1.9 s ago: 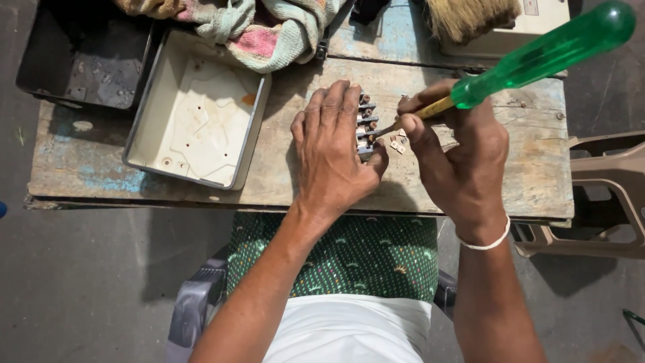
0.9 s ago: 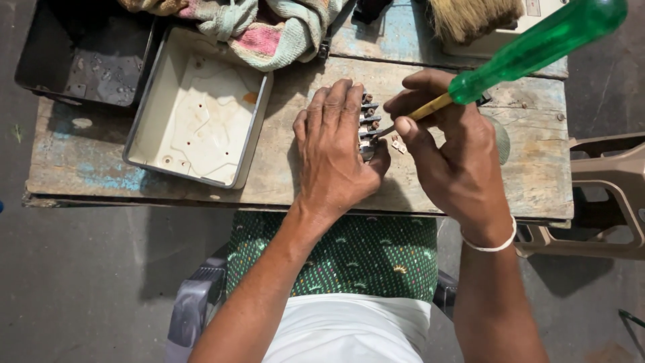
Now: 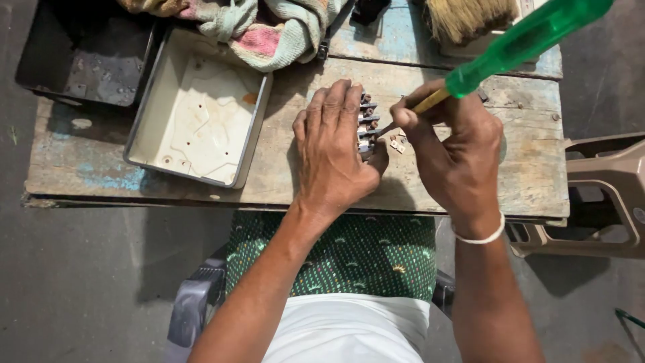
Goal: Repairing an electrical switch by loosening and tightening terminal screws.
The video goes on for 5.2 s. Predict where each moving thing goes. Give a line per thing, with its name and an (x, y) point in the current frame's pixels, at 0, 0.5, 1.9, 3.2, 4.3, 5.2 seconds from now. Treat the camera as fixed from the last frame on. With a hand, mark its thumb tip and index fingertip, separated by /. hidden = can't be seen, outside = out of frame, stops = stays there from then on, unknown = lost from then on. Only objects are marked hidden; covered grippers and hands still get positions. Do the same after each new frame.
green-handled screwdriver: (461, 83) (463, 81) (472, 86) (523, 80) (486, 75) (461, 56)
left hand: (380, 146)/(354, 84) (380, 146)/(354, 85) (377, 162)/(355, 78) (378, 165)/(363, 93) (377, 163)/(361, 89) (363, 160)/(359, 89)
right hand: (396, 112)/(409, 103) (397, 105)/(425, 91) (406, 108)/(421, 101) (425, 100)/(443, 95) (416, 98)/(427, 90) (384, 92)/(414, 75)

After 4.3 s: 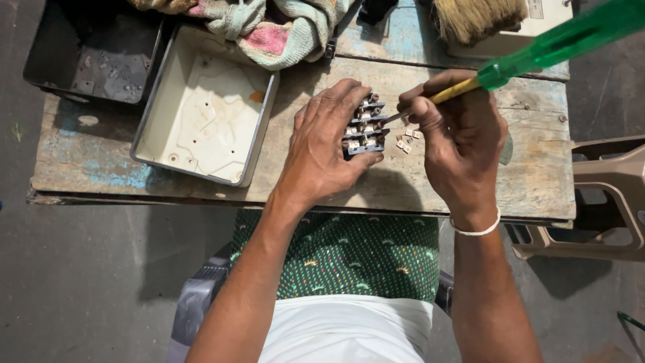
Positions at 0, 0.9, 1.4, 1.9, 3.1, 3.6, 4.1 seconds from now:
green-handled screwdriver: (491, 75) (466, 56) (472, 71) (460, 65) (470, 52) (477, 64) (474, 71)
left hand: (378, 162)/(363, 88) (364, 160)/(361, 88) (368, 158)/(361, 87) (363, 159)/(360, 85) (368, 162)/(361, 88) (380, 162)/(367, 87) (375, 160)/(365, 87)
right hand: (419, 97)/(430, 90) (388, 92)/(418, 75) (402, 98)/(420, 68) (398, 95)/(417, 86) (406, 94)/(431, 89) (409, 90)/(426, 68) (410, 100)/(419, 77)

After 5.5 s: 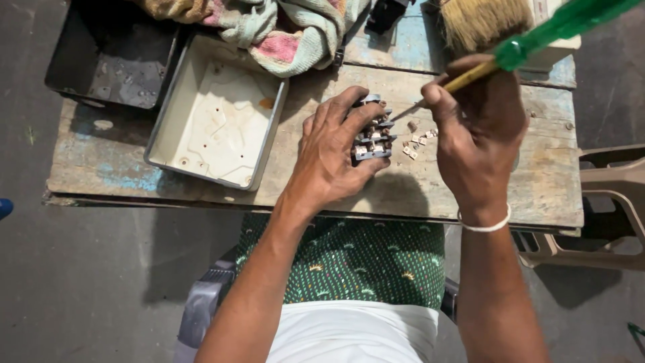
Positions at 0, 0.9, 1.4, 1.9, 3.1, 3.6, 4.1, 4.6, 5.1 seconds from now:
green-handled screwdriver: (509, 55) (494, 57) (481, 58) (473, 53) (476, 67) (462, 66) (476, 60) (476, 59) (472, 79)
left hand: (383, 170)/(381, 113) (385, 170)/(383, 114) (380, 167)/(381, 111) (376, 169)/(377, 113) (375, 170)/(377, 108) (376, 167)/(372, 100) (376, 167)/(373, 102) stops
right hand: (429, 87)/(452, 73) (418, 82)/(444, 80) (408, 82)/(440, 73) (406, 87)/(431, 80) (409, 85)/(428, 71) (406, 93)/(421, 70) (405, 83)/(427, 64) (403, 79)/(430, 76) (404, 87)/(418, 83)

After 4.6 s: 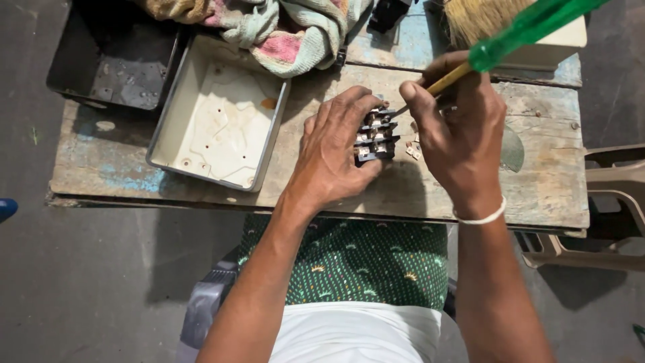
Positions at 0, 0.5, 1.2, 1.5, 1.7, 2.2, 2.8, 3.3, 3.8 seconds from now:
green-handled screwdriver: (482, 56) (477, 77) (482, 68) (491, 56) (513, 54) (506, 59) (495, 58) stops
left hand: (376, 167)/(375, 101) (377, 168)/(379, 102) (381, 169)/(382, 106) (387, 172)/(382, 108) stops
right hand: (407, 77)/(434, 74) (407, 85)/(421, 81) (421, 86)/(436, 67) (420, 81)/(442, 81) (441, 67)/(457, 63) (430, 70)/(444, 64) (425, 71)/(439, 70) stops

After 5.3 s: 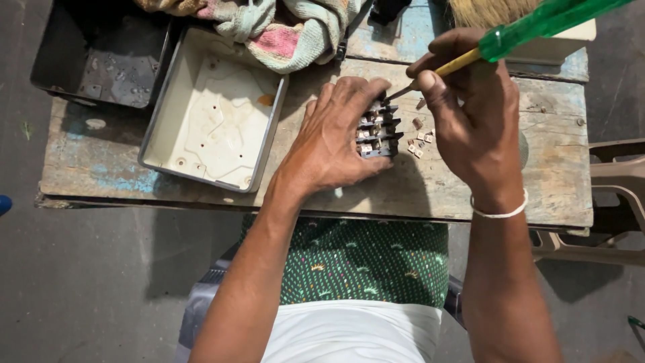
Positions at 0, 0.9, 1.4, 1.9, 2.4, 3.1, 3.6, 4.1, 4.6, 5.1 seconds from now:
green-handled screwdriver: (492, 45) (476, 31) (469, 30) (471, 26) (472, 20) (483, 37) (481, 31) (487, 38) (490, 48) (568, 33)
left hand: (384, 169)/(385, 84) (378, 169)/(379, 85) (377, 167)/(378, 83) (381, 172)/(389, 90) (380, 172)/(389, 93) (381, 171)/(391, 94) (382, 169)/(389, 93) (381, 172)/(386, 88) (377, 170)/(378, 82) (380, 171)/(360, 84)
right hand: (424, 74)/(433, 61) (406, 60)/(429, 56) (406, 57)/(424, 56) (406, 52)/(436, 48) (421, 62)/(436, 45) (414, 55)/(438, 51) (420, 73)/(431, 47) (409, 59)/(426, 53) (408, 66)/(429, 63) (471, 60)/(479, 60)

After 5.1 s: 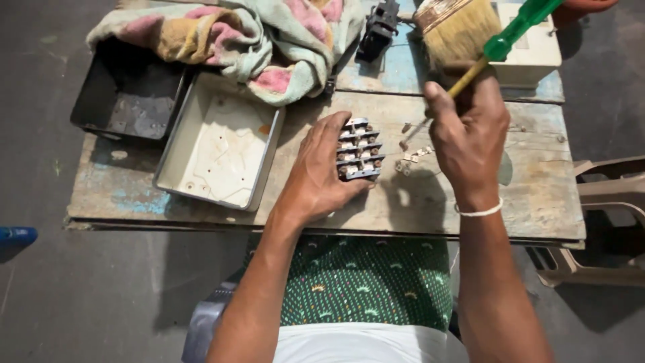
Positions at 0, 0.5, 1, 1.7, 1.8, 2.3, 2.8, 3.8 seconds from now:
green-handled screwdriver: (491, 54) (441, 118) (429, 131) (435, 131) stops
small metal contact piece: hidden hidden hidden hidden hidden hidden (418, 154) (388, 176)
left hand: (368, 185)/(342, 110) (363, 190)/(357, 108) (381, 181)/(351, 106) (393, 192)/(353, 111) (390, 184)/(359, 126) (380, 174)/(385, 152) (382, 176)/(381, 125) (386, 178)/(384, 170)
right hand: (430, 82)/(441, 81) (450, 140)/(454, 124) (437, 147)/(445, 136) (401, 132)/(406, 123) (432, 121)/(428, 114) (425, 147)/(428, 138) (418, 161)/(421, 147) (391, 184)/(389, 172)

